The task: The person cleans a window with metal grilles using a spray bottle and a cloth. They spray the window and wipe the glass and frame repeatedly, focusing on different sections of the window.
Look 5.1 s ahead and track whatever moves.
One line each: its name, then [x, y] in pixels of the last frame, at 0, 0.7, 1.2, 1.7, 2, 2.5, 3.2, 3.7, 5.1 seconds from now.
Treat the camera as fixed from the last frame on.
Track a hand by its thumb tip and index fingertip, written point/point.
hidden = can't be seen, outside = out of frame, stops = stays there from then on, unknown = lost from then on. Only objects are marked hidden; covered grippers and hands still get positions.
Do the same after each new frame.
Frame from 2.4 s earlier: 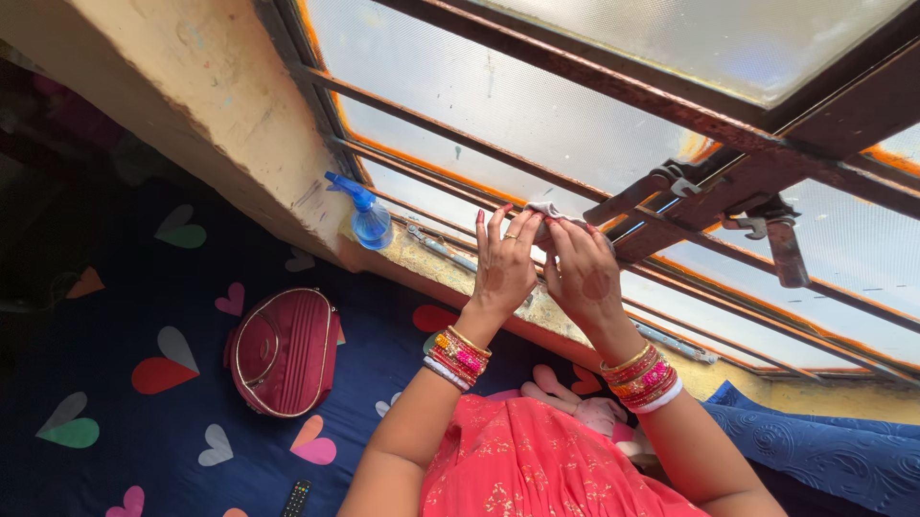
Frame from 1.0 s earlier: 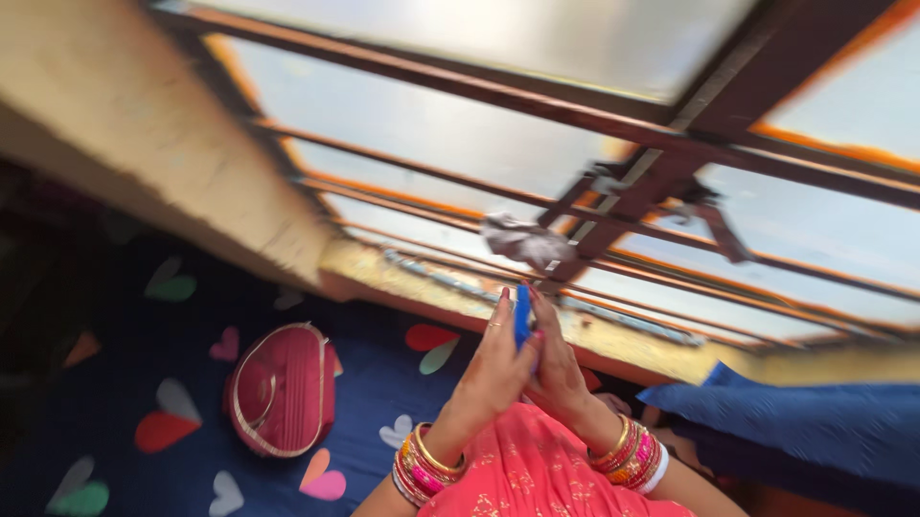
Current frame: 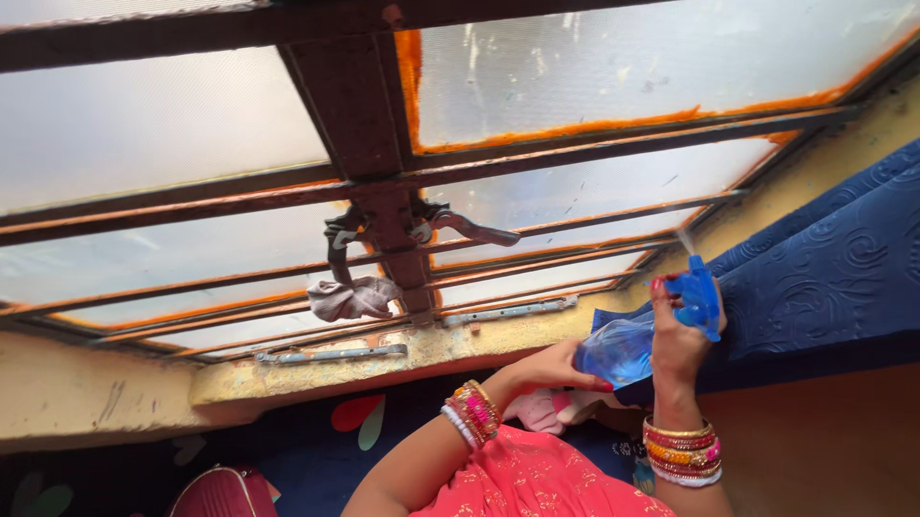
blue spray bottle: [640, 339] [517, 384] [429, 403] [393, 382] [448, 354] stops
light grey cloth: [352, 297] [352, 297] [352, 297] [359, 304] [376, 330] [508, 380] [503, 194] [708, 161] [716, 212]
left hand: [607, 390]/[615, 364] [502, 428]/[503, 387] [451, 433]/[436, 385] [422, 390]/[378, 374] [459, 361]/[441, 342] [459, 389]/[427, 350] [493, 289]/[490, 258] [484, 262]/[488, 247] [477, 257]/[484, 241]
right hand: [655, 278]/[673, 275] [517, 340]/[531, 335] [424, 415]/[405, 346] [406, 338]/[367, 318] [442, 340]/[411, 323] [536, 343]/[516, 325] [487, 233]/[485, 224] [673, 190]/[695, 157] [679, 225]/[702, 202]

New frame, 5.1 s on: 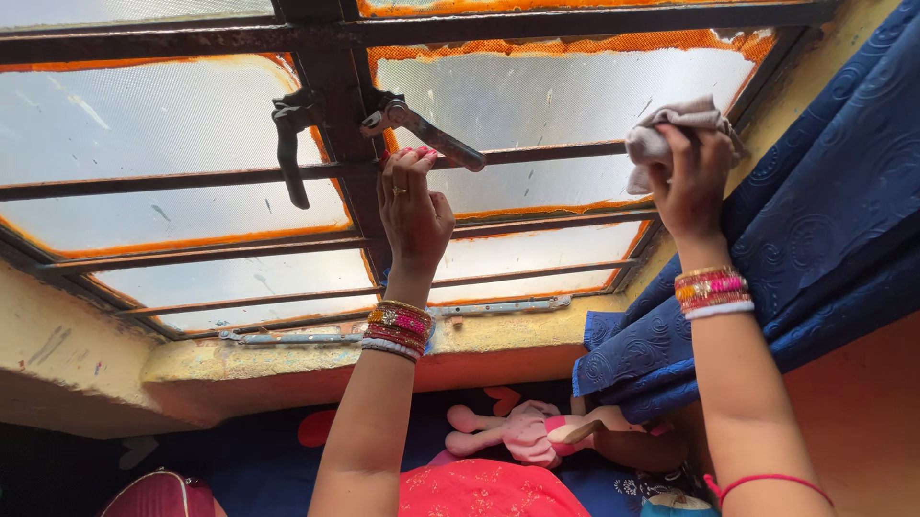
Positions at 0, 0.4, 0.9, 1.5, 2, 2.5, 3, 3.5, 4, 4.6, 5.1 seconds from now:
light grey cloth: [678, 138] [666, 174] [451, 194] [586, 193] [673, 175] [522, 138] [432, 149] [418, 161] [519, 192] [454, 164] [580, 155]
left hand: [428, 186]/[430, 156] [468, 244]/[442, 205] [448, 259]/[422, 222] [572, 252]/[569, 206] [557, 261]/[546, 214] [466, 235]/[446, 201] [416, 232]/[389, 201] [405, 236]/[373, 203] [449, 236]/[426, 204] [465, 225]/[438, 191] [499, 252]/[483, 222]
right hand: [642, 159]/[662, 127] [592, 187]/[656, 166] [407, 238]/[402, 197] [580, 216]/[573, 210] [632, 189]/[664, 160] [523, 180]/[538, 143] [423, 172]/[437, 127] [380, 188]/[369, 151] [512, 213]/[494, 204] [448, 148]/[447, 141] [574, 163]/[577, 141]

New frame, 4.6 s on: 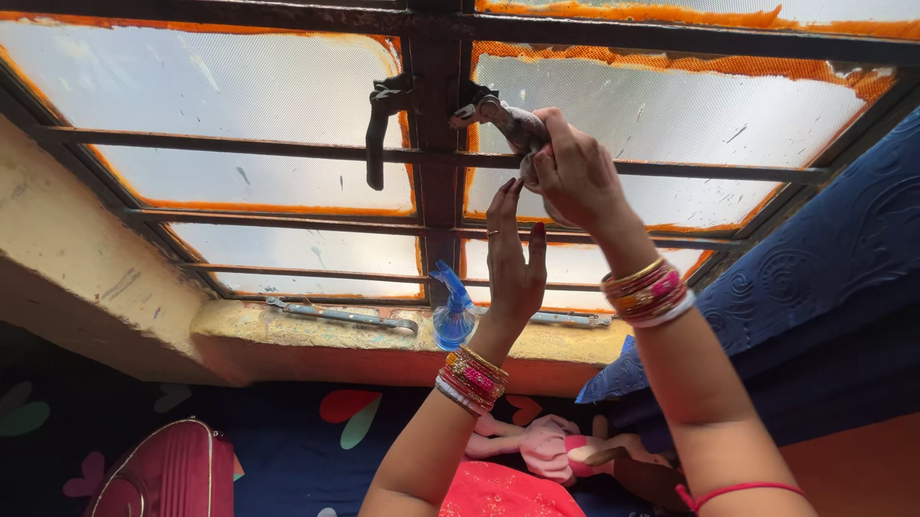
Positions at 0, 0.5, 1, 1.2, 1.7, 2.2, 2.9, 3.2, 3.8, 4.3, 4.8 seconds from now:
light grey cloth: [538, 161] [666, 171] [764, 199] [606, 197] [539, 206] [694, 217] [631, 84] [833, 105] [844, 140] [520, 71] [622, 94]
left hand: [540, 223]/[517, 185] [561, 256]/[549, 224] [552, 256]/[547, 229] [513, 247]/[509, 221] [531, 244]/[527, 217] [553, 224]/[556, 199] [554, 169]/[537, 175] [556, 158]/[528, 180] [544, 173]/[517, 192] [539, 186]/[525, 198] [532, 226]/[505, 157]
right hand: [536, 145]/[536, 138] [656, 179]/[666, 156] [652, 197]/[714, 190] [527, 219]/[571, 186] [519, 255]/[518, 228] [666, 227]/[681, 212] [590, 137]/[608, 86] [771, 126]/[818, 83] [769, 152]/[829, 137] [498, 122]/[494, 93] [603, 141]/[604, 101]

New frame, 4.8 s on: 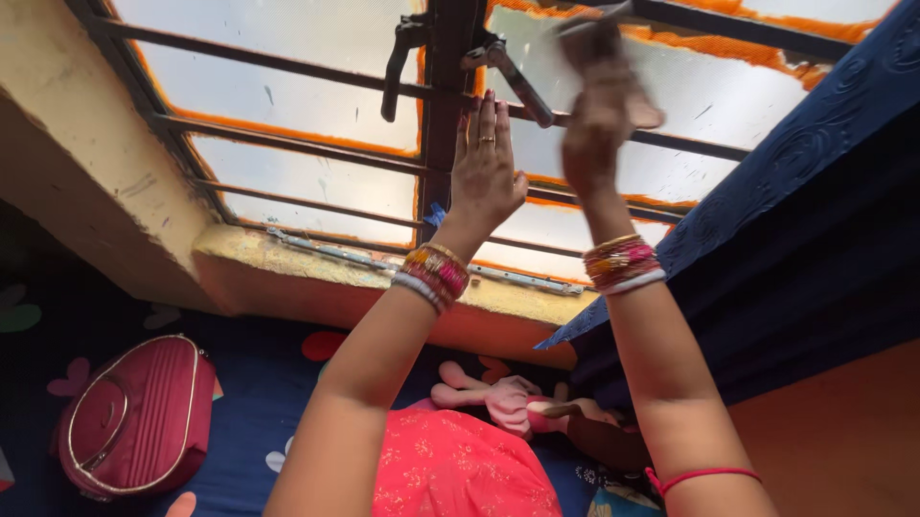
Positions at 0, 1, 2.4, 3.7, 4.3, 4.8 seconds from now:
light grey cloth: [604, 60] [748, 167] [603, 164] [604, 50] [656, 116] [752, 150]
left hand: [517, 172]/[500, 105] [504, 173]/[495, 123] [537, 208]/[523, 154] [535, 205]/[525, 154] [535, 206]/[526, 156] [523, 202]/[516, 155]
right hand: [584, 102]/[588, 65] [667, 166]/[735, 158] [541, 202]/[570, 157] [549, 121]/[582, 54] [627, 146]/[637, 113] [699, 166]/[738, 141]

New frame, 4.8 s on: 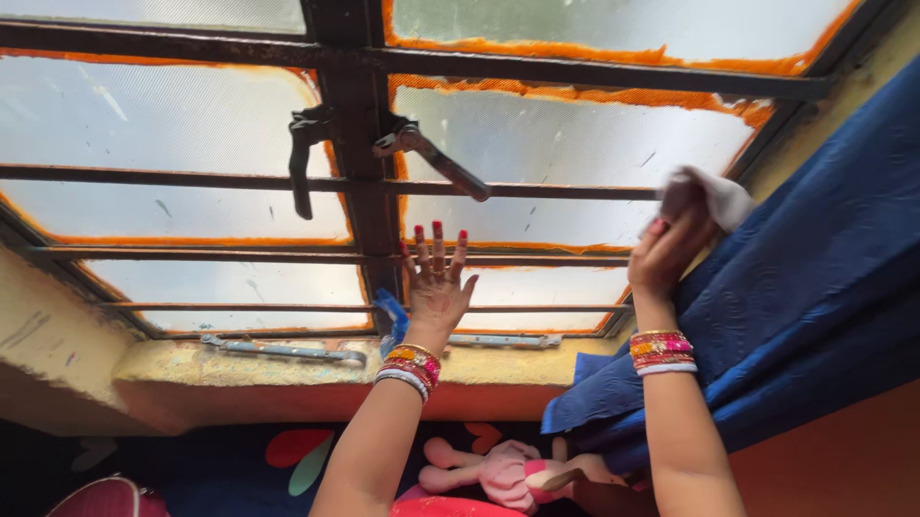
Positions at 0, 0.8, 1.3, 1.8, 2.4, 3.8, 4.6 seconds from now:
blue spray bottle: [392, 327] [380, 342] [395, 336] [373, 401] [396, 441] [490, 433] [169, 335]
light grey cloth: [704, 198] [451, 252] [549, 286] [498, 400] [354, 355] [359, 355] [342, 345]
left hand: [481, 276]/[464, 231] [400, 346]/[349, 314] [418, 352]/[376, 314] [396, 408]/[373, 384] [414, 447]/[401, 427] [502, 458]/[492, 426] [194, 326]/[155, 330]
right hand: [655, 222]/[689, 194] [439, 266]/[433, 259] [543, 295]/[540, 278] [521, 368]/[499, 365] [400, 394]/[387, 357] [487, 392]/[493, 390] [321, 383]/[323, 351]

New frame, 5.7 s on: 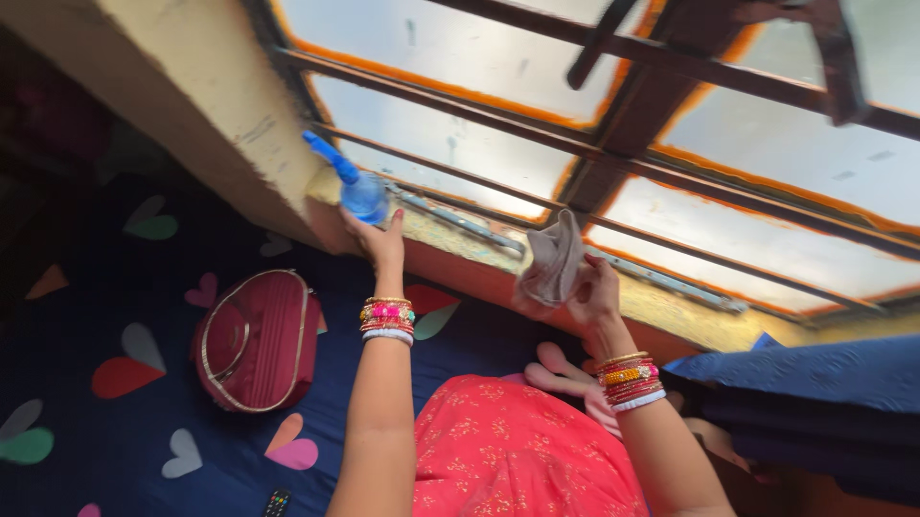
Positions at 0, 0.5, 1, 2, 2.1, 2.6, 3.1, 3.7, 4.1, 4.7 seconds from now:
blue spray bottle: [359, 194] [381, 193] stops
light grey cloth: [552, 266] [603, 335] [684, 214] [816, 259] [853, 274] [798, 277] [656, 219] [672, 211] [837, 270] [748, 259]
left hand: [400, 210]/[339, 203] [603, 317]/[608, 293] [656, 207]/[649, 197] [796, 289]/[821, 252] [836, 305]/[861, 269] [755, 308]/[795, 274] [649, 258]/[646, 213] [641, 256]/[665, 215] [783, 298]/[844, 273] [691, 279]/[741, 255]
right hand: [591, 247]/[568, 244] [621, 331]/[606, 314] [727, 232]/[743, 228] [812, 290]/[842, 264] [854, 302]/[887, 277] [809, 310]/[824, 287] [664, 260]/[676, 229] [686, 257]/[707, 220] [836, 310]/[871, 283] [760, 297]/[769, 269]

